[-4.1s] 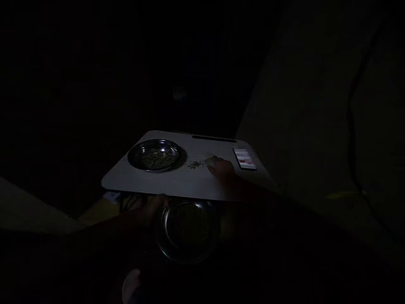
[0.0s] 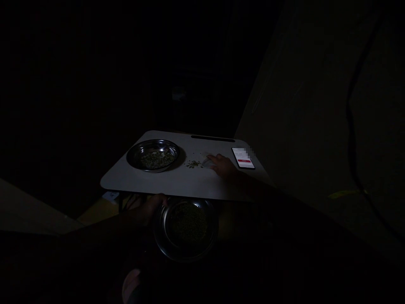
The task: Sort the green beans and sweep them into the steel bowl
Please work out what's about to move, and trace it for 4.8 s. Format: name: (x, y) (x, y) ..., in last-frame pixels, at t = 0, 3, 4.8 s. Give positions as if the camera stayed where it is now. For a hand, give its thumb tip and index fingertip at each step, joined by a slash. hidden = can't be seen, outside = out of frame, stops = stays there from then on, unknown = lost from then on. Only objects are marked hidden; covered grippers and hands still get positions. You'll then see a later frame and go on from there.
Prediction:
small pale scraper card: (207, 163) (208, 166) (189, 184)
right hand: (211, 167)/(207, 156) (209, 169)/(211, 159) (193, 187)/(188, 176)

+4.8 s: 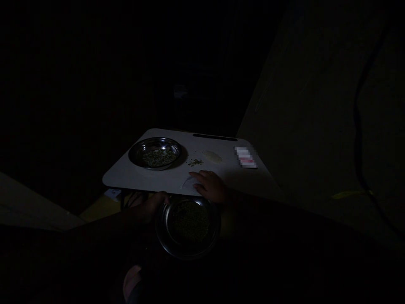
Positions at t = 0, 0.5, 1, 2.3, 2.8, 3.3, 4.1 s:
small pale scraper card: (190, 183) (201, 166) (202, 166) (204, 165) (202, 163) (200, 166) (199, 166)
right hand: (195, 186)/(189, 174) (203, 169)/(204, 160) (203, 168)/(206, 159) (205, 168)/(207, 159) (202, 166)/(205, 157) (202, 170)/(203, 159) (200, 170)/(200, 159)

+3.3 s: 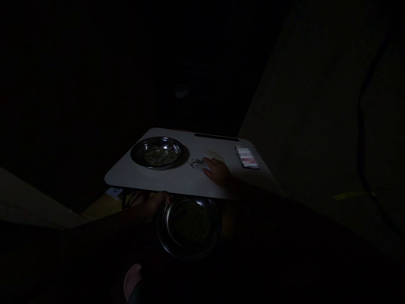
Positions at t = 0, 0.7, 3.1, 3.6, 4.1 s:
small pale scraper card: (201, 165) (200, 166) (199, 167) (193, 167) (188, 188)
right hand: (203, 169)/(204, 159) (201, 169)/(202, 159) (201, 170)/(201, 160) (195, 172)/(194, 161) (191, 193)/(184, 180)

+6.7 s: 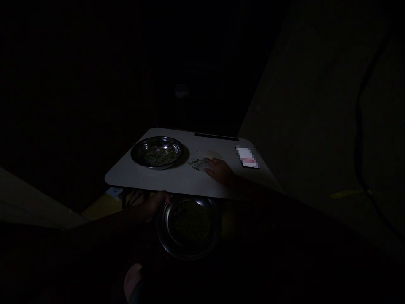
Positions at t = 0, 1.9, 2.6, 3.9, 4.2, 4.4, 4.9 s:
small pale scraper card: (202, 165) (208, 172) (206, 169) (189, 189) (199, 176) (204, 173) (205, 169)
right hand: (205, 169)/(204, 159) (211, 176)/(210, 166) (209, 173)/(208, 163) (193, 194)/(188, 180) (202, 182)/(199, 171) (207, 178)/(205, 167) (207, 173)/(208, 164)

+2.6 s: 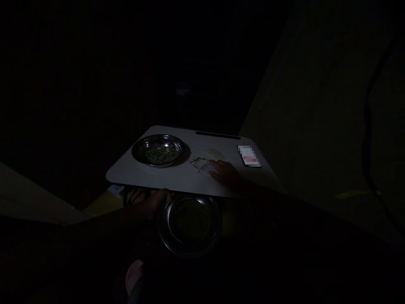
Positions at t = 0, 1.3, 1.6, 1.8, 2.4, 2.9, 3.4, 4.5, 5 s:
small pale scraper card: (208, 167) (190, 187) (200, 175) (205, 171) (206, 167) (205, 169) (209, 165) (217, 161) (216, 161)
right hand: (210, 172)/(209, 162) (194, 193)/(189, 179) (203, 180)/(200, 169) (208, 177)/(206, 166) (208, 171)/(209, 162) (207, 173)/(208, 162) (210, 170)/(212, 161) (218, 164)/(221, 157) (218, 166)/(221, 156)

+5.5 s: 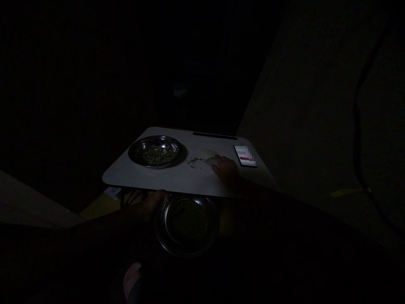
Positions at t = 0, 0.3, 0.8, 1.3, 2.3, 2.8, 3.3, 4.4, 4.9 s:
small pale scraper card: (212, 161) (211, 161) (209, 161) (210, 160) (209, 159) (209, 159) (212, 157) (210, 153) (217, 151)
right hand: (213, 165)/(216, 156) (213, 165)/(215, 156) (211, 166)/(212, 156) (212, 164)/(215, 156) (210, 163)/(214, 155) (210, 162)/(215, 155) (213, 162)/(216, 154) (212, 157)/(213, 148) (219, 156)/(221, 146)

